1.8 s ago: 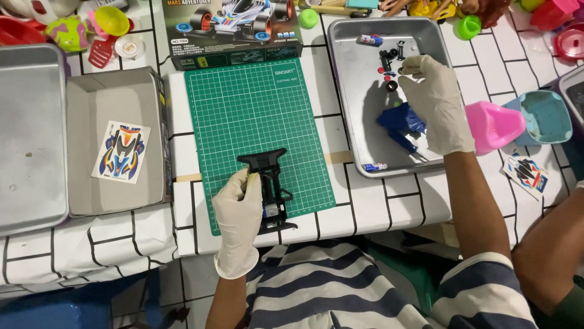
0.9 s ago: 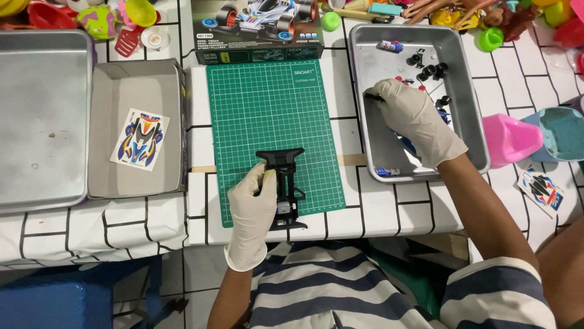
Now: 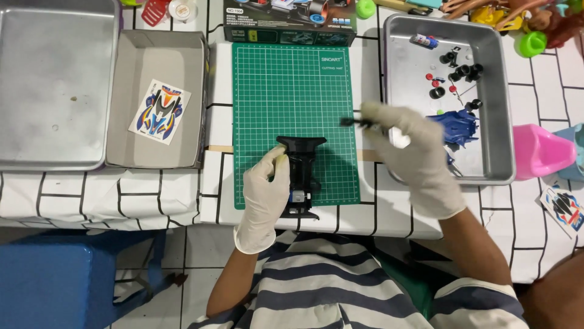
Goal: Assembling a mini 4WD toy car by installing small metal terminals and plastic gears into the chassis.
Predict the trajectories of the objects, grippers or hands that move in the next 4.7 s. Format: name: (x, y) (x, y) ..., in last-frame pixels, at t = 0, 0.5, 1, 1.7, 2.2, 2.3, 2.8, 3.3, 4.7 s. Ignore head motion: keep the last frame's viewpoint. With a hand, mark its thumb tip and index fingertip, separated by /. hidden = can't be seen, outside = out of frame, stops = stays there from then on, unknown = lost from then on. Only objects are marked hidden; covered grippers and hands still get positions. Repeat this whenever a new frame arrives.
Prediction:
black toy car chassis: (300, 176) (297, 179) (298, 179) (311, 179) (311, 175) (311, 174) (313, 177) (316, 186) (309, 167)
black plastic gear cover: (356, 122) (296, 148) hidden hidden hidden hidden hidden hidden hidden
left hand: (284, 161)/(284, 153) (281, 159)/(287, 152) (286, 160)/(287, 156) (302, 174)/(302, 170) (296, 165)/(300, 162) (298, 165)/(301, 158) (300, 173)/(302, 166) (311, 180)/(310, 168) (296, 164)/(282, 130)
right hand: (362, 131)/(360, 111) (309, 162)/(302, 129) (334, 152)/(330, 131) (325, 172)/(326, 165) (326, 169)/(327, 161) (319, 167)/(324, 162) (318, 171)/(324, 166) (320, 182)/(321, 173) (355, 142)/(354, 130)

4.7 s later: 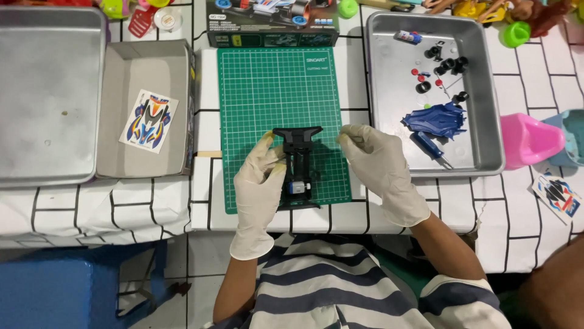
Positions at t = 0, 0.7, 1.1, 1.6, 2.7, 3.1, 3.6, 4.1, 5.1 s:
black toy car chassis: (298, 167) (299, 164) (289, 163) (292, 163) (298, 169) (303, 166) (288, 157) (293, 155) (290, 147)
small black plastic clip: (439, 49) (439, 49) (439, 49) (439, 49) (451, 48) (359, 118) hidden hidden hidden
blue car body shell: (436, 120) (427, 116) (407, 121) stops
left hand: (285, 165)/(269, 133) (290, 169)/(275, 138) (285, 170)/(262, 136) (282, 171)/(267, 141) (286, 177)/(273, 145) (294, 171)/(277, 145) (282, 165)/(268, 147) (294, 170)/(272, 144) (301, 175)/(284, 145)
right hand: (342, 141)/(341, 128) (452, 119)/(460, 101) (443, 109)/(446, 95) (467, 73)/(460, 51) (451, 58)/(446, 49) (361, 126)/(365, 112) (297, 176)/(301, 155) (290, 166)/(309, 130) (291, 161)/(310, 128)

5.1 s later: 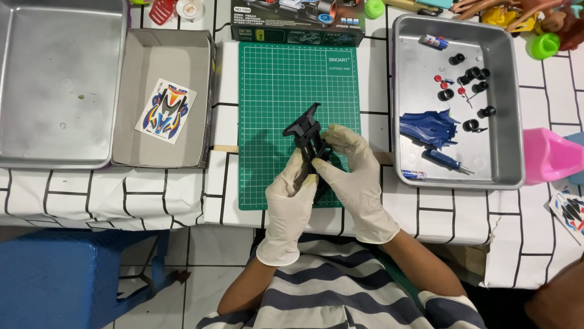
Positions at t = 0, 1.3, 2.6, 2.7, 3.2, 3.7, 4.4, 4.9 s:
black toy car chassis: (310, 146) (310, 146) (313, 155) (315, 156) (329, 184) (322, 157) (319, 150) (312, 149)
left hand: (319, 175)/(305, 143) (313, 176)/(300, 148) (313, 187)/(305, 163) (317, 188)/(309, 164) (326, 203)/(322, 177) (313, 183)/(313, 156) (314, 169)/(306, 146) (303, 163)/(296, 136)
right hand: (310, 161)/(332, 128) (313, 154)/(336, 128) (316, 169)/(340, 144) (320, 170)/(346, 147) (327, 190)/(360, 155) (321, 165)/(352, 140) (351, 154)/(369, 129) (499, 120)/(499, 109)

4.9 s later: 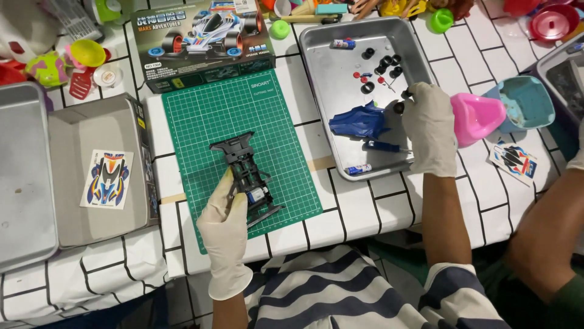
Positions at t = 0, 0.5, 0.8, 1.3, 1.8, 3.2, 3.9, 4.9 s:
black toy car chassis: (247, 179) (255, 180) stops
left hand: (242, 195)/(230, 171) (249, 197)/(237, 175) (251, 198)/(238, 176) stops
right hand: (413, 101)/(411, 91) (408, 98)/(403, 88) (400, 109)/(399, 97) (402, 106)/(405, 92) (404, 109)/(394, 88) (405, 113)/(395, 96) (407, 111)/(402, 86) (401, 109)/(392, 86)

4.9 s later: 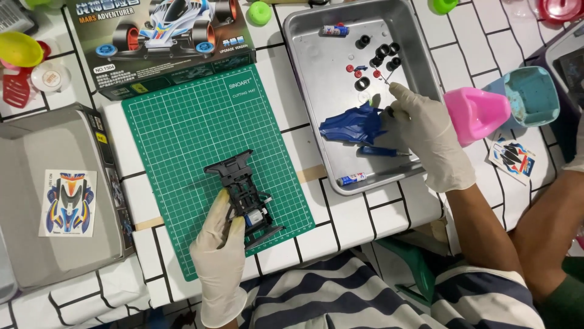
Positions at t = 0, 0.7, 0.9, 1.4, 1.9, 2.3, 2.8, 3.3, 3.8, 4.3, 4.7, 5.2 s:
right hand: (401, 112)/(392, 86) (411, 100)/(392, 78) (402, 93)/(394, 77) (410, 98)/(389, 76) (397, 70)/(433, 25) (410, 69)/(399, 58) (400, 69)/(393, 60) (370, 84)/(359, 72) (370, 86)/(360, 75) (369, 85)/(361, 72) (367, 85)/(360, 77) (371, 89)/(358, 73)

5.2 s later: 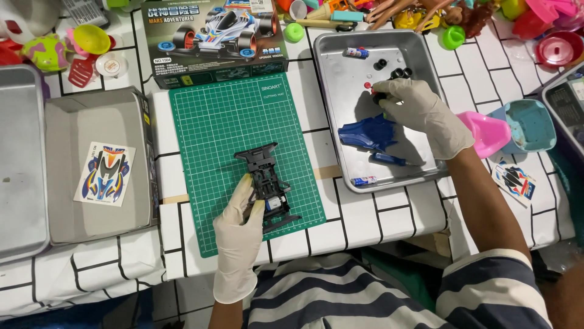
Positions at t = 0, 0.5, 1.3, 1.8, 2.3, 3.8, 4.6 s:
small blue plastic gear: (377, 85) (377, 85) (377, 85) (377, 85) (377, 85) (359, 112) (277, 199)
left hand: (261, 203)/(245, 179) (261, 204)/(245, 179) (263, 203)/(246, 178) (262, 203)/(245, 177) (261, 204)/(243, 179) (291, 199)/(284, 193) (287, 203)/(281, 192)
right hand: (385, 102)/(375, 88) (387, 97)/(380, 93) (388, 94)/(381, 100) (384, 98)/(382, 97) (416, 82)/(399, 81) (357, 118)/(360, 109) (379, 130)/(381, 105)

